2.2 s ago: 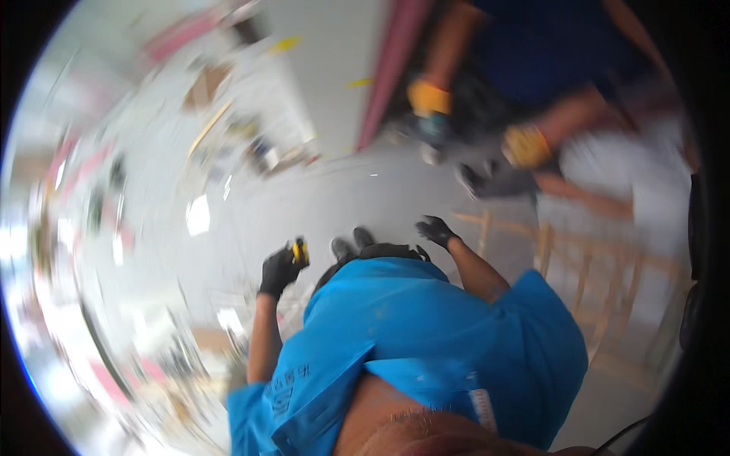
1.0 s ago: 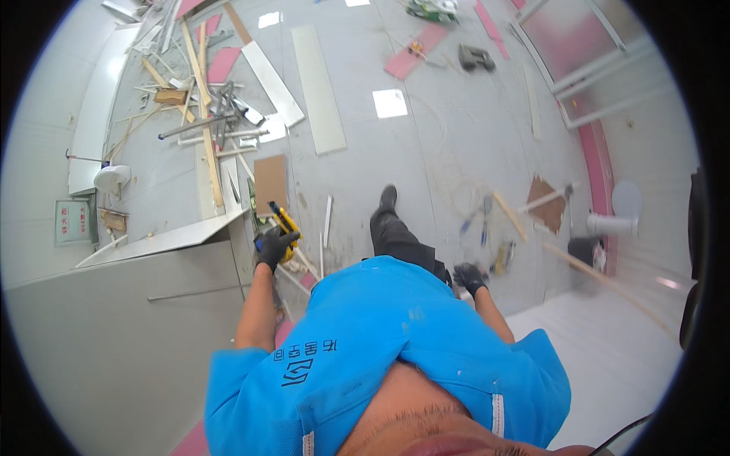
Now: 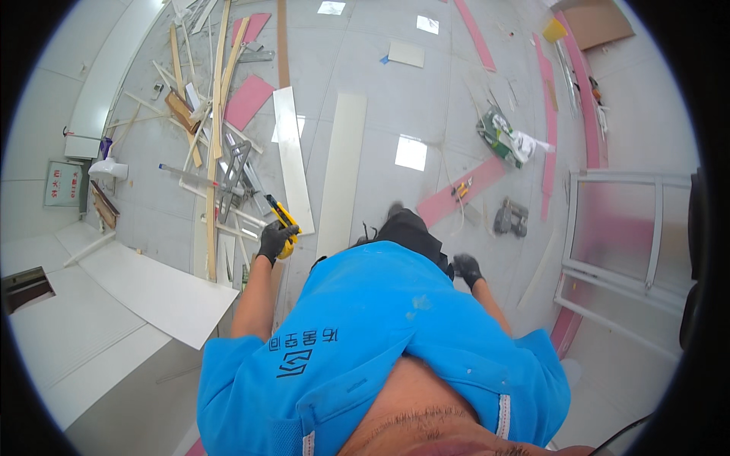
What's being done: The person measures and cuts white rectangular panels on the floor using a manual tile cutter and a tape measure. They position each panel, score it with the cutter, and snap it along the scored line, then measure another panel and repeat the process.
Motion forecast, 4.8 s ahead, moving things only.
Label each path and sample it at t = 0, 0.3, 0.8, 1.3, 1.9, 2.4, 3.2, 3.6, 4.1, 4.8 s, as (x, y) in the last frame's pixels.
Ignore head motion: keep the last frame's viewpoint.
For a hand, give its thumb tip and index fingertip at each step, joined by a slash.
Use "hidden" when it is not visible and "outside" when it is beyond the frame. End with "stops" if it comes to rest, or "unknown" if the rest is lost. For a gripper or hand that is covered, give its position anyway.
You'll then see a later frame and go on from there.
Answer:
yellow utility knife: (282, 214) (273, 166) (285, 150) (251, 72) (285, 16) (294, 29) (264, 50) (229, 79) (239, 119) (271, 173)
yellow tape measure: (286, 247) (282, 187) (301, 153) (264, 56) outside outside (371, 8) (339, 28) outside hidden
left hand: (295, 226)/(292, 228) (288, 161)/(286, 166) (295, 126)/(296, 134) (252, 40)/(255, 46) outside outside/(307, 4) (351, 17)/(356, 24) (325, 35)/(324, 44) outside (342, 91)/(346, 92)
right hand: (451, 259)/(452, 262) (461, 187)/(462, 193) (400, 13)/(399, 16) outside/(376, 2) outside (291, 4)/(296, 10) (261, 43)/(262, 41) (232, 83)/(229, 79) (249, 122)/(242, 121) (278, 160)/(275, 168)

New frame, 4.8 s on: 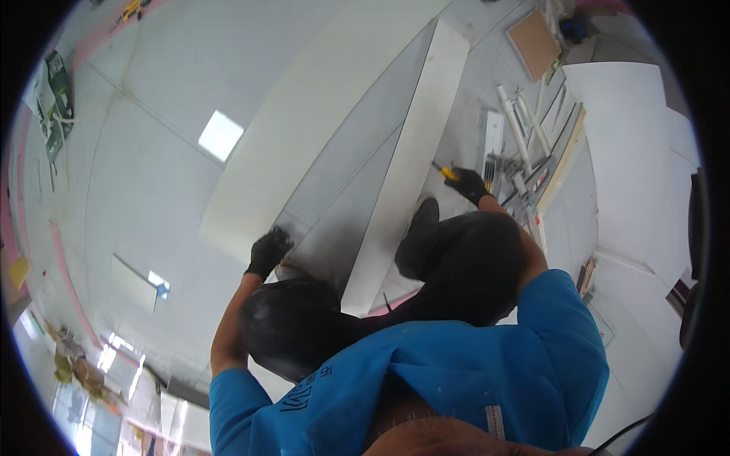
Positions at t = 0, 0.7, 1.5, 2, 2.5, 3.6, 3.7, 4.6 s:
metal manual tile cutter: (527, 185) (527, 185) (527, 185) (527, 185) (504, 186) (562, 112) (574, 112) outside
long white panel: (308, 120) (322, 89) (287, 124) (288, 104) (289, 96) (235, 182) (225, 177) (191, 211)
left hand: (291, 245)/(285, 240) (257, 194)/(220, 171) (234, 209)/(226, 212) (199, 251)/(193, 253) (255, 158)/(249, 146) (217, 205)/(212, 197) (197, 223)/(192, 214) (211, 165)/(201, 155)
right hand: (442, 183)/(450, 175) (344, 117)/(365, 113) (308, 138)/(321, 128) (491, 131)/(500, 131) (502, 202)/(506, 207) (562, 90)/(560, 78) (598, 86)/(597, 69) unknown

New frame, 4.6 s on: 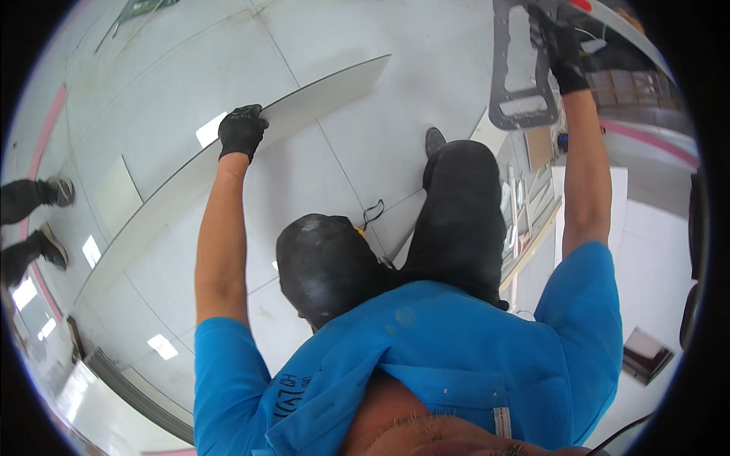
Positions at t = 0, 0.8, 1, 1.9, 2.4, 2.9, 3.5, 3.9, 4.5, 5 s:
metal manual tile cutter: (525, 63) (436, 8) (439, 9) (446, 7) (442, 13) (438, 11) outside (451, 4) (438, 7) (424, 17)
long white panel: (205, 165) (196, 172) (196, 164) (293, 80) (313, 73) (311, 72) (282, 76) (269, 86) (260, 96) (257, 98)
left hand: (264, 126)/(256, 113) (233, 136)/(229, 126) (231, 131)/(229, 123) (277, 86)/(273, 74) (299, 73)/(293, 64) (300, 71)/(293, 52) (344, 49)/(331, 41) (342, 58)/(327, 46) (214, 102)/(218, 109) (194, 122)/(201, 128)
right hand: (527, 3)/(518, 1) (450, 17)/(447, 14) (447, 16)/(444, 12) (443, 21)/(429, 15) (448, 24)/(431, 19) (444, 24)/(428, 17) (471, 9)/outside (497, 6)/outside (493, 8)/outside (496, 18)/(482, 7)

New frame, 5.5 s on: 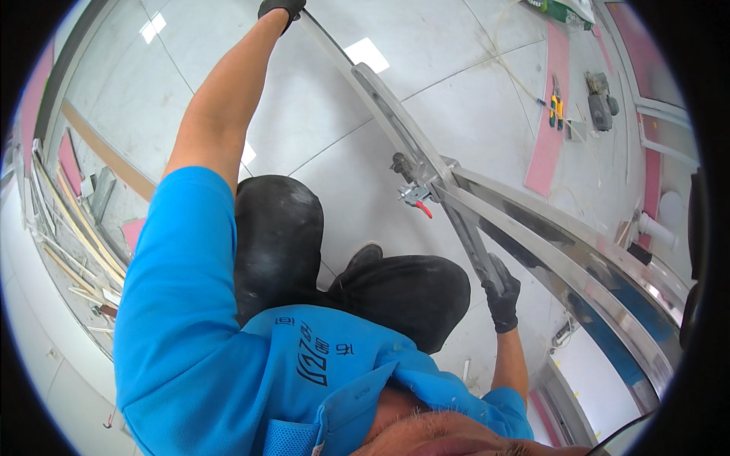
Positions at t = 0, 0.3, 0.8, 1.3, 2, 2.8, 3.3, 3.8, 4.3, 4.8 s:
metal manual tile cutter: (438, 180) (439, 180) (431, 171) (410, 124) (365, 43) (328, 8) outside outside outside hidden
long white panel: (322, 43) (313, 35) (304, 34) (291, 11) outside (343, 59) (317, 26) (321, 44) (299, 27) (298, 4)
left hand: outside outside outside outside outside (398, 191)/(395, 193) (456, 193)/(454, 194) (436, 206)/(433, 206) (350, 42)/(347, 45) (379, 83)/(376, 85)
right hand: (484, 283)/(493, 263) (484, 281)/(494, 261) (483, 271)/(491, 248) (473, 235)/(480, 211) (439, 146)/(447, 127) (390, 71)/(400, 54) (392, 86)/(400, 66) outside outside unknown

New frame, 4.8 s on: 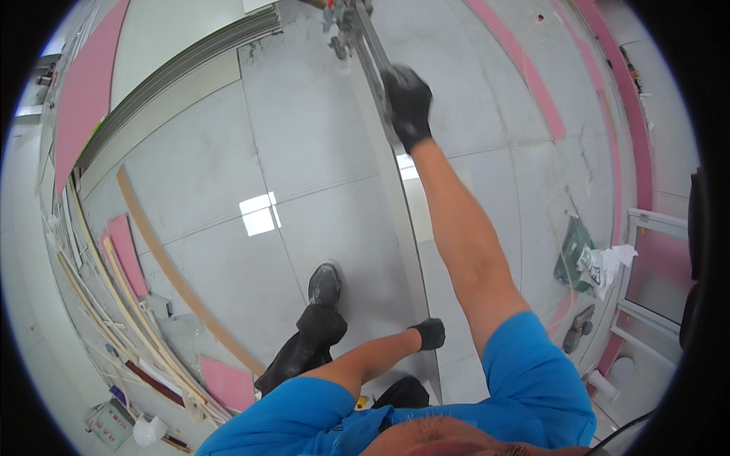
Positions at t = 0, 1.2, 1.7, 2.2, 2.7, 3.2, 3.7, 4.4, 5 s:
metal manual tile cutter: (363, 28) (545, 269) (533, 366) (537, 384) (545, 389) (473, 417) (420, 415) (433, 403) hidden
long white panel: (399, 217) (388, 273) (389, 275) (432, 235) (482, 235) (495, 222) (510, 245) (506, 239) (506, 233)
left hand: (433, 339)/(431, 338) (400, 326)/(401, 321) (394, 313)/(396, 306) (440, 253)/(442, 242) (492, 223)/(490, 222) (507, 206)/(506, 203) (526, 224)/(524, 221) (516, 238)/(520, 235) (511, 214)/(517, 210)
right hand: (388, 83)/(387, 78) (553, 324)/(550, 321) (518, 404)/(515, 407) (491, 433)/(488, 436) (481, 433)/(482, 433) (410, 429)/(411, 429) (360, 404)/(363, 405) (391, 410)/(388, 416) (510, 268)/(523, 260)

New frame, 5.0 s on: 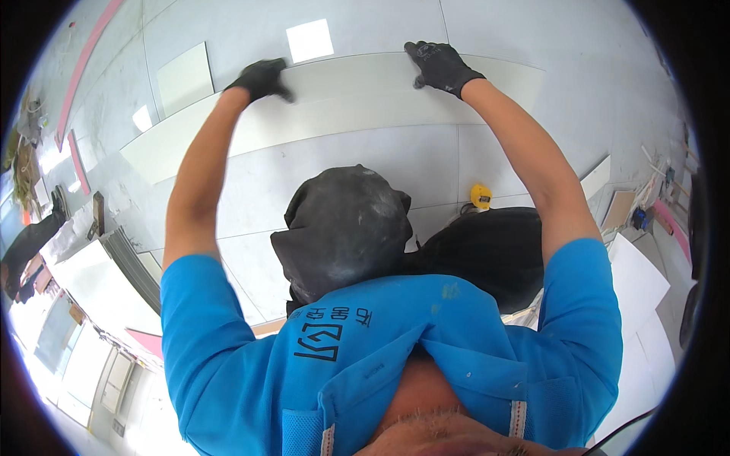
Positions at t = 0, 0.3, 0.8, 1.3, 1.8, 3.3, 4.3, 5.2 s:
yellow tape measure: (480, 196) (480, 196) (480, 196) (480, 196) (480, 196) hidden (488, 188) (535, 162)
long white panel: (342, 97) (336, 112) (328, 114) (320, 92) (300, 86) (437, 80) (434, 100) (494, 99)
left hand: (306, 93)/(301, 70) (274, 113)/(272, 79) (267, 116)/(264, 86) (263, 117)/(260, 93) (262, 94)/(251, 84) (335, 109)/(329, 125) (389, 123)/(386, 138) (459, 126)/(480, 76)
right hand: (416, 82)/(406, 47) (420, 98)/(415, 66) (423, 97)/(420, 67) (432, 97)/(427, 71) (460, 73)/(459, 62) (446, 143)/(450, 117) (469, 186)/(480, 172) (511, 130)/(510, 135)

